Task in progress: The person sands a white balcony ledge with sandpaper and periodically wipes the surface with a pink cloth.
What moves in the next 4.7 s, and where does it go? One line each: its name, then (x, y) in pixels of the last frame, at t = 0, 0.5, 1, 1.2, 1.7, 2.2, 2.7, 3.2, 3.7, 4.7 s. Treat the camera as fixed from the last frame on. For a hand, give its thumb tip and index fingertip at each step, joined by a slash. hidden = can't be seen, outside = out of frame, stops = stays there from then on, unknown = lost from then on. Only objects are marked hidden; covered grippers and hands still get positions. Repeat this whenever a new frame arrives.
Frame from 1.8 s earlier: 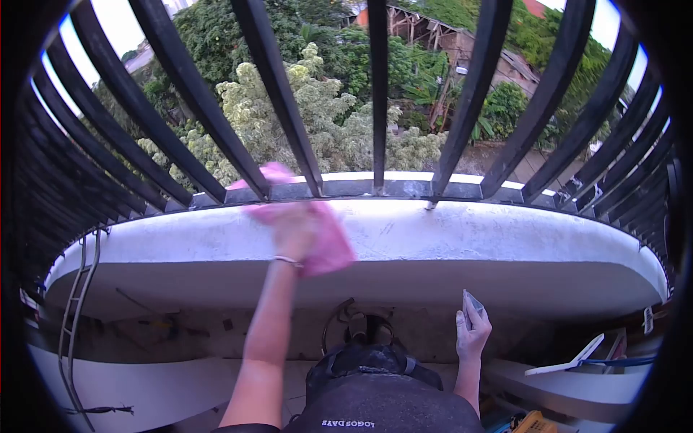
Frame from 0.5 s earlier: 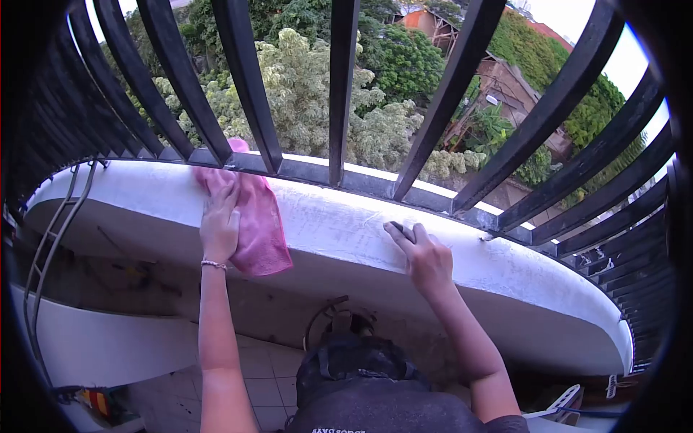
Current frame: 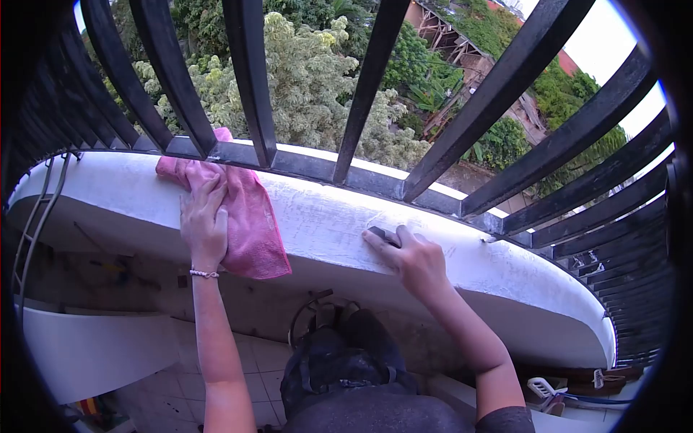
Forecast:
pink cloth: (240, 214) (233, 202) stops
folded gray sandpaper: (386, 236) (381, 231) (382, 236) (397, 222) (399, 219) (397, 215) (399, 216) (396, 219) (397, 221) (392, 226)
left hand: (220, 210)/(223, 182) (248, 223)/(238, 197) (338, 250)/(336, 217) (339, 251)/(336, 216) (339, 250)/(337, 216) (339, 249)/(337, 215) (338, 245)/(335, 216) (337, 242)/(333, 213) (336, 242)/(331, 215) (331, 236)/(329, 211)
right hand: (392, 247)/(369, 234) (385, 241)/(364, 229) (386, 247)/(366, 231) (394, 235)/(376, 220) (395, 228)/(378, 213) (392, 226)/(379, 213) (394, 228)/(379, 214) (394, 231)/(378, 217) (396, 231)/(379, 216) (397, 241)/(382, 219)

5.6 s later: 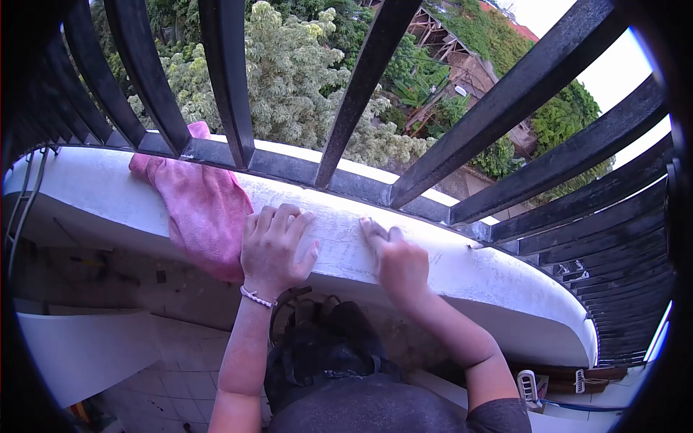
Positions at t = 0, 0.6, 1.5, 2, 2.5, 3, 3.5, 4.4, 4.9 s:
folded gray sandpaper: (378, 229) (379, 246) (389, 257) (368, 239) (366, 235) (376, 250) (381, 253) (362, 235) (362, 234)
right hand: (381, 243)/(365, 218) (384, 261)/(360, 233) (397, 271)/(370, 244) (379, 255)/(351, 229) (376, 250)/(353, 224) (382, 264)/(357, 238) (386, 266)/(363, 238) (372, 248)/(347, 222) (372, 248)/(352, 221)

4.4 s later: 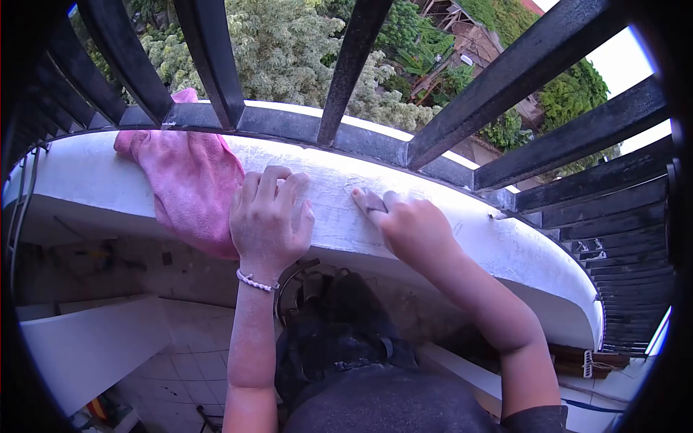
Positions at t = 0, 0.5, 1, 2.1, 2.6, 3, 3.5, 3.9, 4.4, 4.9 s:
pink cloth: (189, 179) (189, 179) (189, 179) (189, 179) (189, 179) (189, 179) (173, 178) (162, 170) stops
folded gray sandpaper: (374, 202) (374, 201) (404, 225) (387, 211) (382, 214) (397, 233) (330, 253) (344, 248) (398, 277) (381, 300)
left hand: (304, 206)/(303, 181) (303, 205)/(304, 179) (309, 206)/(304, 182) (241, 199)/(246, 181) (288, 220)/(281, 178) (304, 245)/(299, 196) (251, 255)/(250, 213) (217, 216)/(215, 181) (206, 217)/(211, 181) (206, 212)/(212, 188)
right hand: (386, 216)/(356, 187) (386, 217)/(362, 186) (417, 244)/(392, 216) (396, 220)/(380, 201) (392, 234)/(387, 230) (407, 249)/(387, 228) (350, 268)/(318, 250) (357, 267)/(330, 243) (410, 263)/(384, 255) (399, 279)/(389, 263)

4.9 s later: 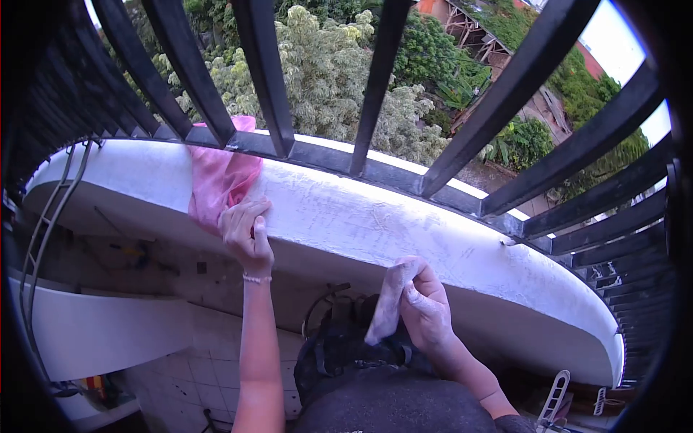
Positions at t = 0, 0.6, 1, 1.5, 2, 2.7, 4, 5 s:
folded gray sandpaper: (390, 300) (420, 305) (410, 313) (416, 310) (395, 320) (394, 309) (408, 277) (360, 250)
left hand: (257, 219)/(264, 201) (404, 296)/(396, 275) (396, 290)/(391, 295) (411, 295)/(404, 290) (365, 304)/(417, 284) (381, 303)/(390, 309) (407, 295)/(397, 265) (250, 183)/(240, 172)
right hand: (405, 283)/(399, 271) (433, 278)/(429, 273) (460, 284)/(441, 281) (404, 334)/(403, 312) (397, 359)/(390, 303) (404, 384)/(398, 319) (433, 293)/(396, 258) (355, 279)/(327, 257)

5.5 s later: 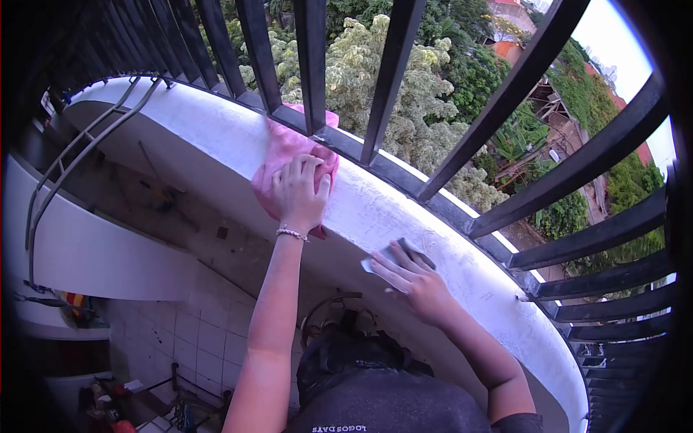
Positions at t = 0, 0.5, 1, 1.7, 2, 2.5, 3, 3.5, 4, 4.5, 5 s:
folded gray sandpaper: (400, 258) (390, 245) (394, 247) (432, 271) (348, 218) (425, 269) (396, 243) (357, 213) (386, 236) (458, 290) (397, 247)
right hand: (386, 292)/(371, 260) (375, 284)/(362, 247) (382, 284)/(367, 249) (416, 300)/(399, 270) (334, 250)/(320, 223) (405, 300)/(395, 272) (377, 275)/(372, 247) (345, 250)/(332, 217) (375, 270)/(359, 241) (439, 322)/(435, 290) (372, 296)/(365, 252)

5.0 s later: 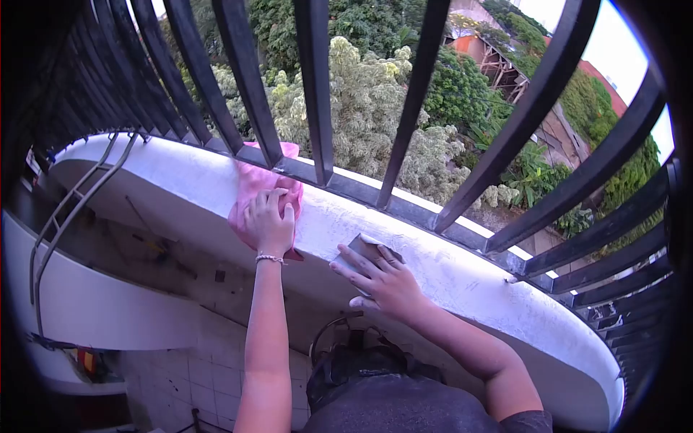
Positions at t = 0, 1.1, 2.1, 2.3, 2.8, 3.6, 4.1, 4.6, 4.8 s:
folded gray sandpaper: (366, 255) (354, 245) (323, 231) (372, 261) (343, 255) (396, 265) (367, 258) (335, 252) (368, 264)
right hand: (353, 305)/(336, 265) (348, 296)/(313, 252) (311, 267)/(292, 243) (364, 295)/(342, 271) (341, 280)/(319, 262) (392, 294)/(370, 270) (368, 280)/(344, 260) (311, 288)/(289, 253) (350, 306)/(324, 277)

